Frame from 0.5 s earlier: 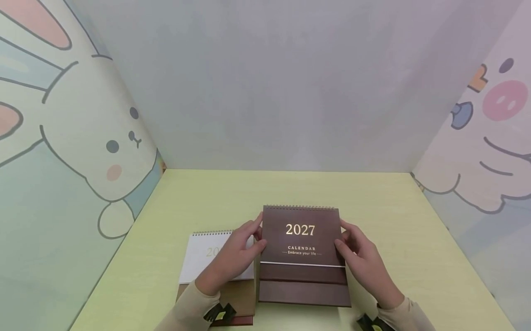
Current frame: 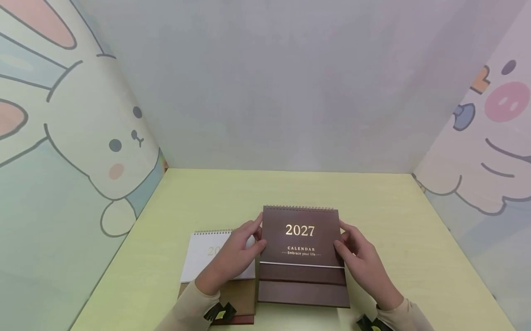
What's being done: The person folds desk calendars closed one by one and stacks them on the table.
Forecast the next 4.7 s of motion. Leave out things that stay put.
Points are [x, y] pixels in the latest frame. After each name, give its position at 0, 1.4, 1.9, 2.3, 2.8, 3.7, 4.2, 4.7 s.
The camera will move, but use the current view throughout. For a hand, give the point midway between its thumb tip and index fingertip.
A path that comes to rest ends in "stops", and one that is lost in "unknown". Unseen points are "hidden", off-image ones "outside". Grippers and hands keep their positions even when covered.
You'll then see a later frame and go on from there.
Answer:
brown 2027 desk calendar: [302, 256] [295, 256] [295, 256] [291, 258] [286, 260] [279, 261] [272, 265] [266, 266]
left hand: [266, 227] [258, 229] [257, 229] [254, 230] [248, 232] [241, 235] [234, 238] [229, 240]
right hand: [337, 233] [330, 233] [329, 234] [325, 236] [321, 237] [314, 238] [306, 242] [299, 242]

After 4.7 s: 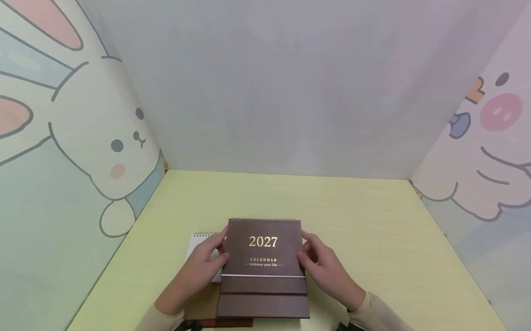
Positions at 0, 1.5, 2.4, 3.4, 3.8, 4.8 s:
brown 2027 desk calendar: [264, 268] [248, 274] [236, 276] [227, 277] [222, 276] [216, 275]
left hand: [228, 241] [214, 250] [203, 252] [196, 253] [190, 252] [188, 247]
right hand: [297, 245] [280, 251] [268, 254] [259, 256] [251, 255] [247, 256]

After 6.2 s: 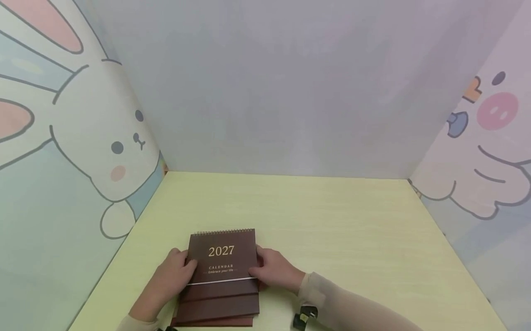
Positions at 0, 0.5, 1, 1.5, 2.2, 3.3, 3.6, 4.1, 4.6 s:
brown 2027 desk calendar: [220, 274] [220, 273] [228, 263] [245, 245] [273, 228] stops
white desk calendar with tan base: hidden hidden [187, 290] [205, 269] hidden hidden hidden hidden hidden
red desk calendar: [214, 323] [215, 310] [225, 293] [240, 270] [267, 256] stops
left hand: [192, 261] [192, 260] [201, 249] [221, 233] [251, 220] stops
right hand: [244, 265] [246, 263] [256, 250] [273, 235] [298, 221] [297, 231] [297, 230] [296, 226] [296, 224]

